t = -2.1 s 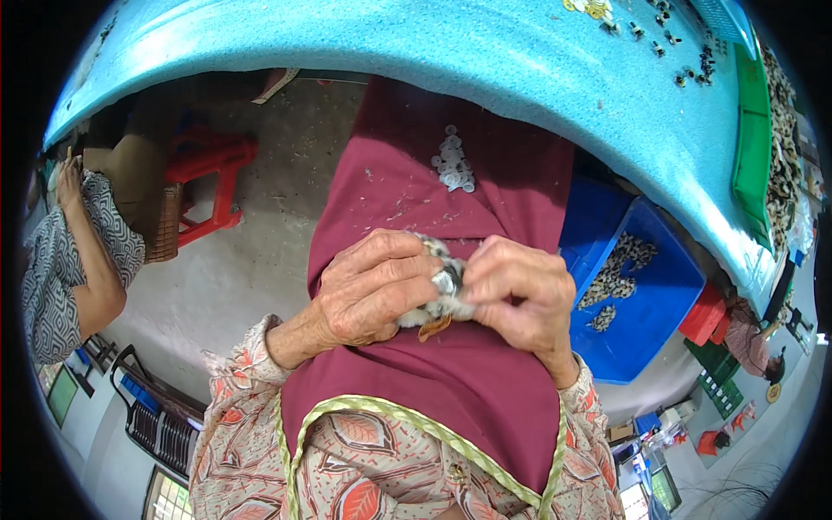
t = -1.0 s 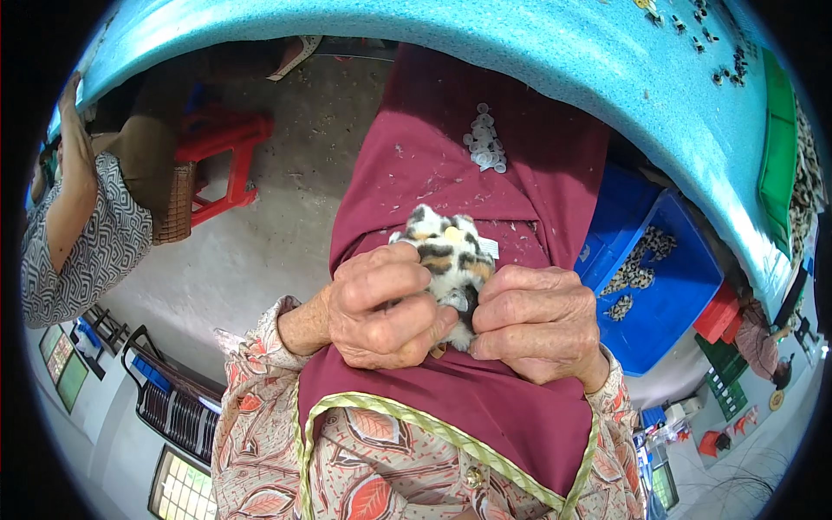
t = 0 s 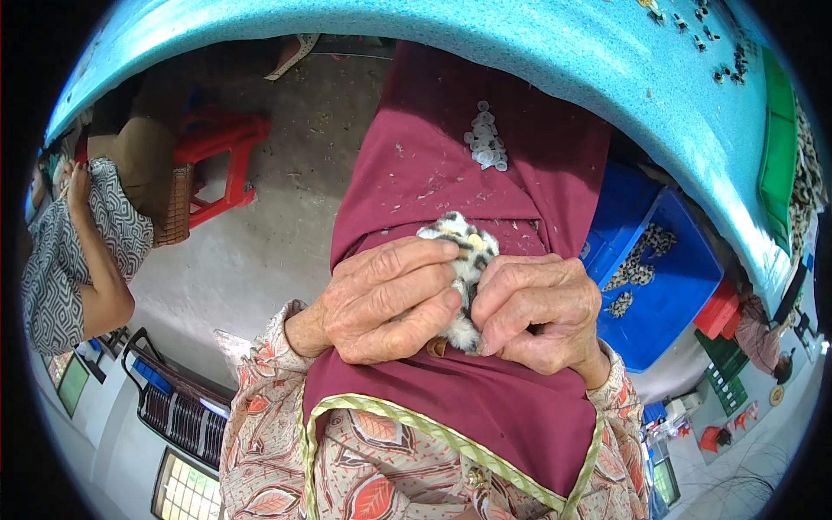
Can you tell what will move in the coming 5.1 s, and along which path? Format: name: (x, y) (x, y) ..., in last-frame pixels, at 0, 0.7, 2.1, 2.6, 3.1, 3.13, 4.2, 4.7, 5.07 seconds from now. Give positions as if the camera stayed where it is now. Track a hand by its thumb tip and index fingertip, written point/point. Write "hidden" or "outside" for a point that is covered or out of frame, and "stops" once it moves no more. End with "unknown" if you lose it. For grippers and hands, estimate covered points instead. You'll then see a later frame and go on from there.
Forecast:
spotted plush toy skin: (460, 273) (452, 269) (462, 297) (462, 297) (455, 286) (455, 280) (424, 219) (418, 210) (410, 194)
white plastic washer: hidden hidden (490, 176) (454, 259) (455, 246) (457, 243) hidden hidden hidden
left hand: (437, 309)/(447, 293) (448, 285)/(450, 253) (453, 301)/(464, 290) (446, 302)/(462, 282) (438, 273)/(447, 250) (431, 266)/(445, 240) (419, 214)/(428, 202) (419, 203)/(423, 189) (403, 197)/(408, 183)
right hand: (490, 339)/(494, 343) (476, 330)/(484, 330) (495, 177)/(495, 167) (467, 261)/(453, 248) (466, 250)/(457, 244) (465, 247)/(456, 243) (430, 220)/(441, 197) (450, 206)/(430, 181) (411, 201)/(415, 177)

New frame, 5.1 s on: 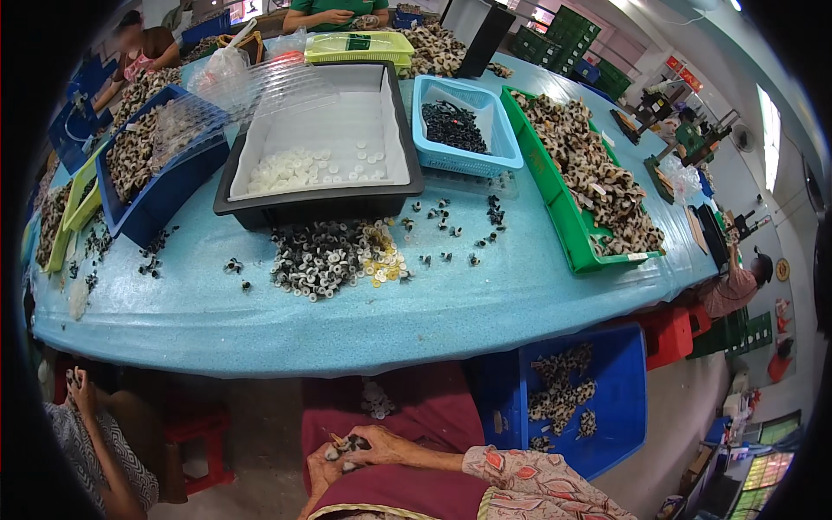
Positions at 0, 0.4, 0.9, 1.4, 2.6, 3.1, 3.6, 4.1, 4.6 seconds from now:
spotted plush toy skin: (347, 451) (351, 452) (345, 455) (354, 451) (366, 453) (367, 454) (368, 456) (336, 464) (342, 452)
left hand: (345, 454)/(344, 445) (342, 457)/(339, 447) (346, 451)/(341, 445) (345, 440)/(349, 435) (364, 454)/(367, 439) (367, 451)/(367, 437) (370, 457)/(365, 442) (335, 461)/(328, 444) (341, 449)/(339, 438)
right hand: (348, 455)/(346, 440) (345, 454)/(348, 444) (347, 451)/(344, 442) (362, 437)/(358, 436) (371, 429)/(369, 431) (370, 430)/(371, 431) (377, 447)/(381, 450) (402, 410)/(400, 405) (444, 257)/(433, 251)

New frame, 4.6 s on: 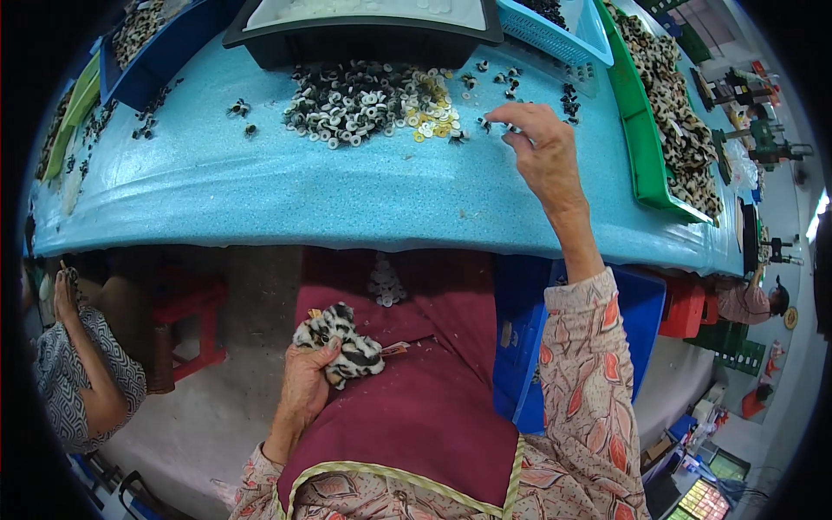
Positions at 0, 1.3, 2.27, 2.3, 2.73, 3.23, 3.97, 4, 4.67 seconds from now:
spotted plush toy skin: (338, 343) (350, 339) (373, 362) (375, 363) (366, 368) (328, 374) (342, 405) (341, 403) (348, 391)
black plastic toy eye: (485, 125) (370, 338) hidden hidden hidden hidden hidden hidden hidden
left hand: (338, 340)/(338, 326) (352, 335)/(358, 326) (388, 384)/(375, 357) (390, 387)/(378, 359) (380, 380)/(367, 353) (333, 384)/(314, 367) (361, 410)/(338, 391) (362, 409)/(338, 390) (353, 383)/(345, 371)
right hand: (508, 128)/(497, 117) (373, 339)/(369, 328) (391, 353)/(382, 343) (391, 350)/(381, 339) (385, 355)/(381, 346) (372, 398)/(377, 395) (366, 408)/(369, 398) (366, 409)/(370, 399) (371, 401)/(376, 393)

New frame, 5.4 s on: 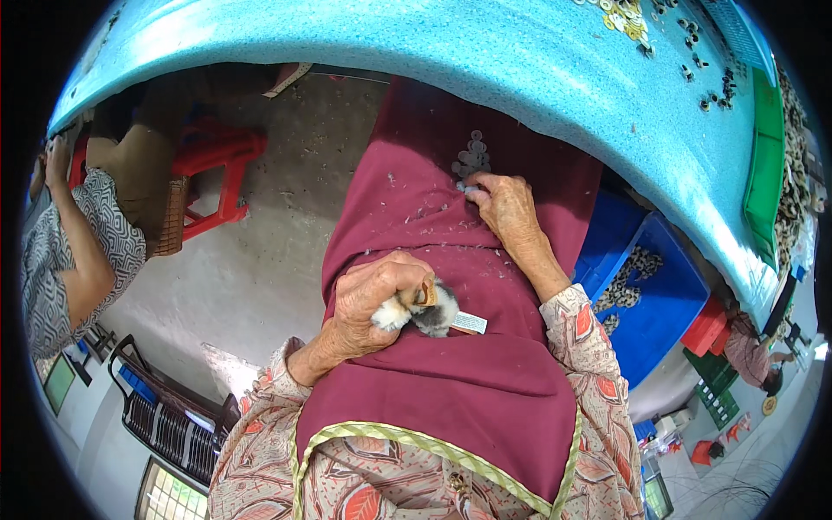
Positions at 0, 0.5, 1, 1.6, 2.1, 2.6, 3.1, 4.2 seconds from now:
spotted plush toy skin: (419, 307) (419, 309) (419, 312) (414, 323) (409, 314) (406, 305) (407, 278) (402, 240)
white plastic washer: (472, 192) (477, 198) (483, 200) (426, 278) (421, 277) (421, 273) hidden hidden
left hand: (427, 307)/(422, 282) (430, 310)/(424, 288) (426, 306)/(425, 291) (424, 323)/(422, 302) (420, 308)/(416, 285) (405, 285)/(407, 266) (414, 274)/(410, 247) (408, 238)/(404, 218)
right hand: (469, 193)/(469, 183) (482, 196)/(479, 189) (484, 201)/(481, 193) (437, 278)/(427, 265) (433, 279)/(424, 269) (433, 272)/(424, 262) (419, 295)/(442, 266) (405, 258)/(420, 231)

